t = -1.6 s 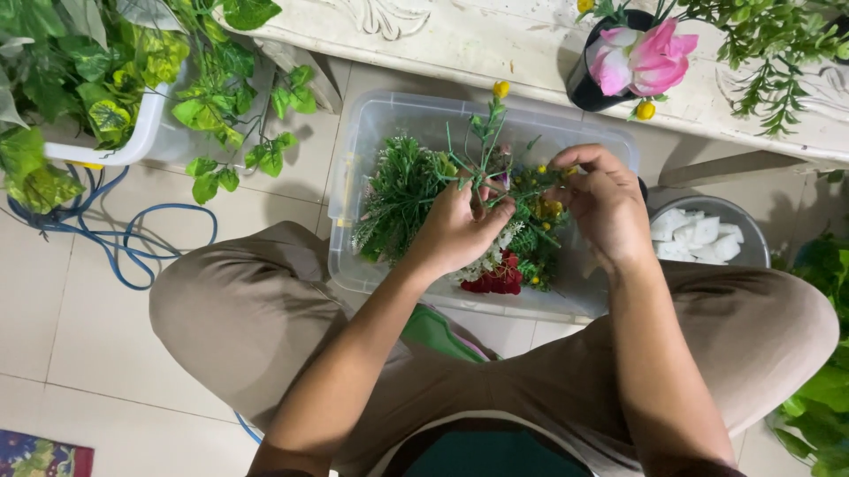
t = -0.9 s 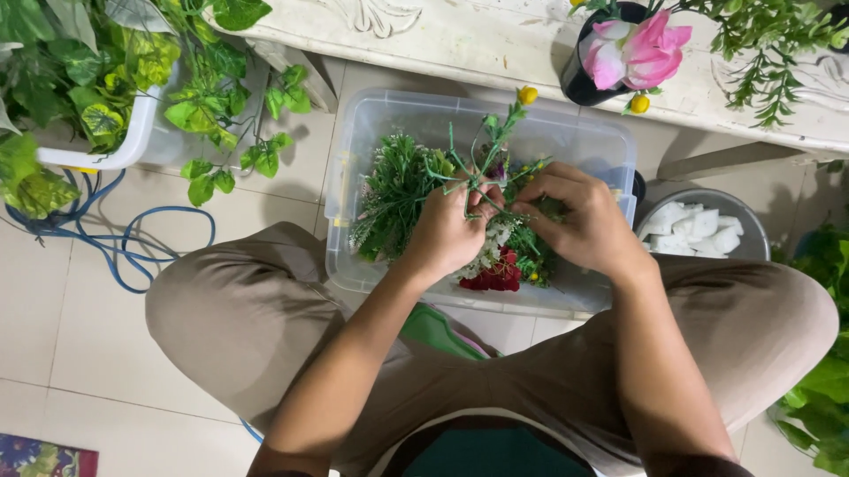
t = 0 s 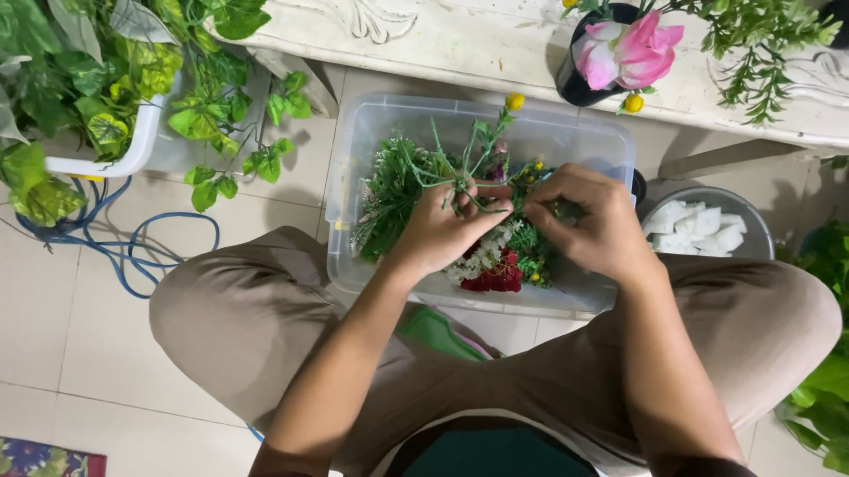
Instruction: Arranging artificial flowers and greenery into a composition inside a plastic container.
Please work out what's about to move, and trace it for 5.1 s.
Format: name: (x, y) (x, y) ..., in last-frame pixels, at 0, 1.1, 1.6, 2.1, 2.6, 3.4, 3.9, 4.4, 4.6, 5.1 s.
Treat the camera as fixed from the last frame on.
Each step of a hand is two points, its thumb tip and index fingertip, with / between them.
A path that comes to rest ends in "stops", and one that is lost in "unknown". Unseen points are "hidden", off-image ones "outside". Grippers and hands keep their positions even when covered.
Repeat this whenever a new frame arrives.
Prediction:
branched green stem with yellow bud: (466, 172) (454, 160) (456, 171) (473, 182) (479, 173) (482, 161) (480, 160) stops
small yellow flower sprig: (557, 208) (548, 204) (585, 185) (564, 194) (562, 199) (554, 201) (549, 199) (549, 201) (551, 202) (546, 190)
left hand: (512, 211)/(483, 217) (494, 197)/(467, 203) (501, 190)/(479, 212) (511, 208)/(468, 230) (498, 198)/(462, 167) (503, 201)/(497, 194) (502, 198)/(498, 189) (494, 186)/(487, 187) (497, 192)/(490, 192) (500, 196)/(498, 191)
right hand: (532, 205)/(533, 206) (527, 207)/(525, 190) (565, 176)/(560, 168) (551, 185)/(536, 181) (542, 190)/(537, 180) (538, 197)/(537, 186) (528, 199)/(540, 160) (533, 193)/(540, 187) (533, 195)/(543, 196) (551, 170)/(562, 168)

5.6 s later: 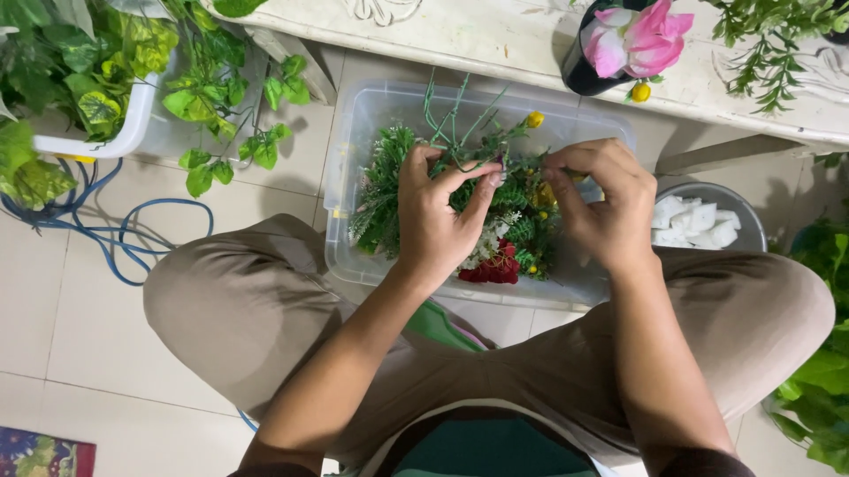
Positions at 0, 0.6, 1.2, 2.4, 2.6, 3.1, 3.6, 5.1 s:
left hand: (496, 176)/(497, 169) (495, 176)/(494, 168) (497, 175)/(495, 168) (496, 172)/(491, 171) (493, 171)/(490, 173) (510, 184)/(501, 192) (507, 181)/(492, 187) (508, 183)/(494, 185)
right hand: (551, 160)/(552, 158) (555, 157)/(553, 166) (557, 156)/(551, 166) (537, 178)/(541, 172) (531, 184)/(534, 177) (543, 181)/(547, 156) (536, 177)/(556, 167) (562, 165)/(570, 154)

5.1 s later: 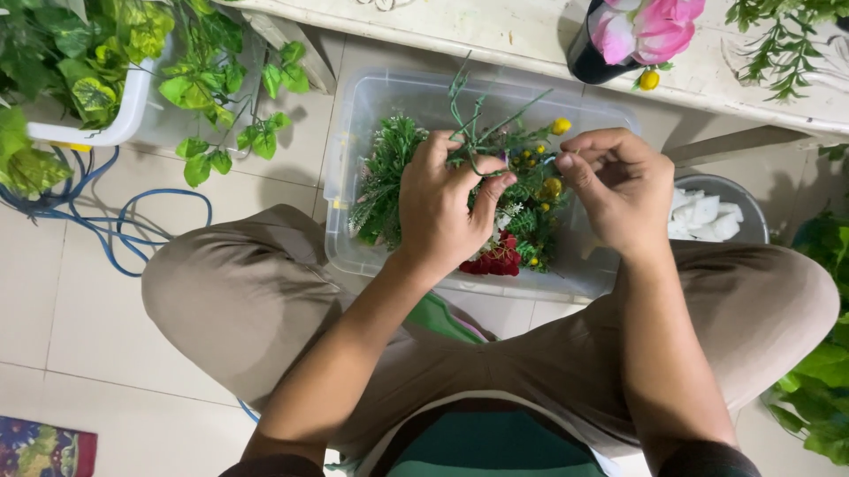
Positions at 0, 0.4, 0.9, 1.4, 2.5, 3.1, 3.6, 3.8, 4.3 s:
branched green stem with yellow bud: (478, 138) (464, 137) (460, 136) (456, 132) (471, 135) (461, 137) (472, 143) stops
left hand: (510, 175)/(496, 177) (497, 164)/(482, 168) (491, 159)/(481, 162) (485, 158)/(487, 162) (499, 167)/(503, 167) (495, 163)/(495, 165) (507, 175)/(509, 172) (504, 174)/(508, 169) (501, 172)/(506, 170)
right hand: (564, 157)/(572, 147) (561, 170)/(563, 155) (542, 191)/(538, 155) (560, 170)/(535, 163) (558, 176)/(556, 162) (551, 186)/(547, 159) (558, 174)/(556, 159) (565, 162)/(562, 152) (555, 176)/(551, 158)

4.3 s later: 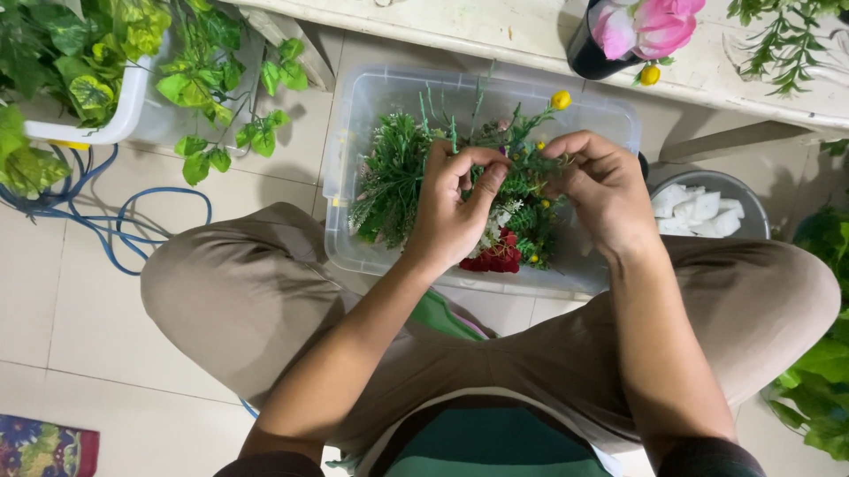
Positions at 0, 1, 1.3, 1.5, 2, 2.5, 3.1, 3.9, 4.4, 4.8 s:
small yellow flower sprig: (547, 164) (551, 177) (551, 178) (549, 176) (542, 170) (551, 168) (545, 169) (534, 180) (531, 160) (535, 168)
right hand: (555, 172)/(551, 153) (557, 153)/(556, 167) (565, 151)/(548, 157) (567, 161)/(551, 154) (558, 157)/(549, 155) (569, 145)/(564, 149) (568, 153)/(555, 149) (528, 182)/(536, 155) (549, 185)/(554, 169) (552, 174)/(543, 173)

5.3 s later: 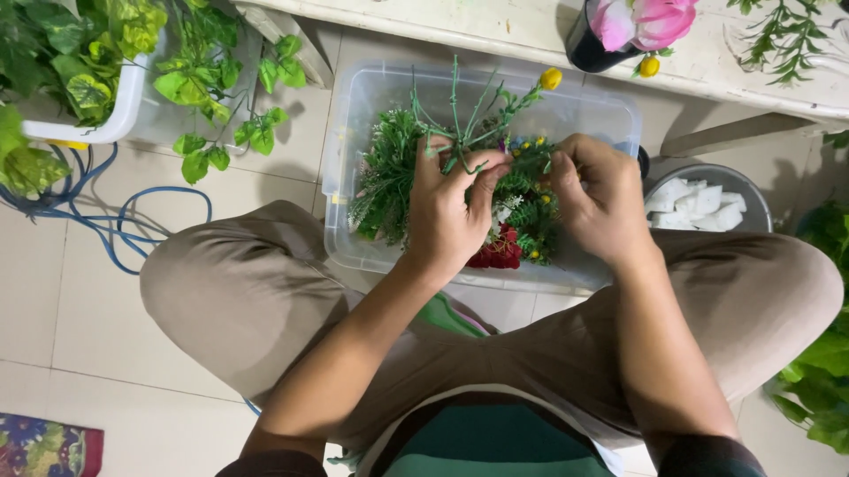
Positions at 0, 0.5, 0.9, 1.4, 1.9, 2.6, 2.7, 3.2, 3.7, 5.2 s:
small yellow flower sprig: (535, 162) (552, 167) (551, 168) (552, 149) (546, 142) (533, 130) (529, 123) (542, 110) (557, 116) (547, 129)
left hand: (501, 169)/(505, 160) (505, 170)/(510, 162) (512, 172)/(516, 158) (492, 167)/(517, 142) (479, 158)/(508, 140) (496, 158)/(505, 139) (494, 155)/(505, 138) (493, 156)/(501, 139) (499, 162)/(508, 150) (513, 180)/(515, 163)
right hand: (564, 157)/(552, 182) (541, 182)/(541, 157) (540, 185)/(538, 158) (542, 177)/(561, 118) (549, 167)/(571, 104) (518, 173)/(563, 121) (527, 165)/(569, 117) (538, 156)/(576, 111) (542, 155)/(587, 109) (531, 157)/(541, 161)

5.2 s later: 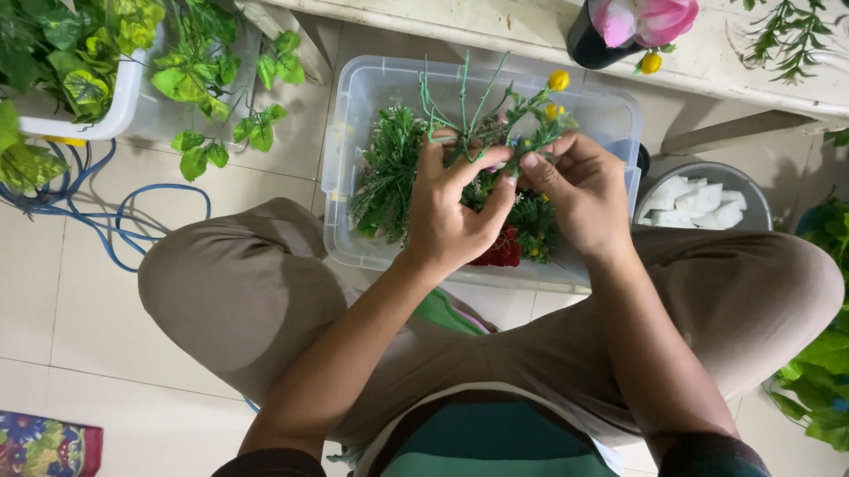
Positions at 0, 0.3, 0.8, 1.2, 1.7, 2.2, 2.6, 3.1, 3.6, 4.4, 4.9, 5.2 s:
small yellow flower sprig: (544, 130) (544, 128) (534, 138) (535, 144) (528, 158) (540, 129) (532, 136) (531, 129) (542, 140) (538, 138) (542, 124) (549, 129)
left hand: (511, 179)/(512, 162) (507, 166)/(506, 161) (507, 167)/(501, 166) (509, 169)/(506, 164) (505, 166)/(503, 162) (500, 155)/(501, 148) (501, 165)/(505, 162) (504, 152)/(503, 146) (503, 160)/(505, 155) (509, 162)/(507, 144) (503, 150)/(501, 137) (510, 154)/(508, 141)
right hand: (529, 157)/(539, 161) (535, 156)/(541, 157) (549, 152)/(543, 146) (535, 152)/(536, 145) (532, 158)/(537, 154) (551, 139)/(540, 144) (552, 137)/(543, 145) (550, 136)/(545, 133) (535, 154)/(541, 141) (540, 163)/(537, 150) (557, 145)/(556, 131) (574, 143)/(572, 125)

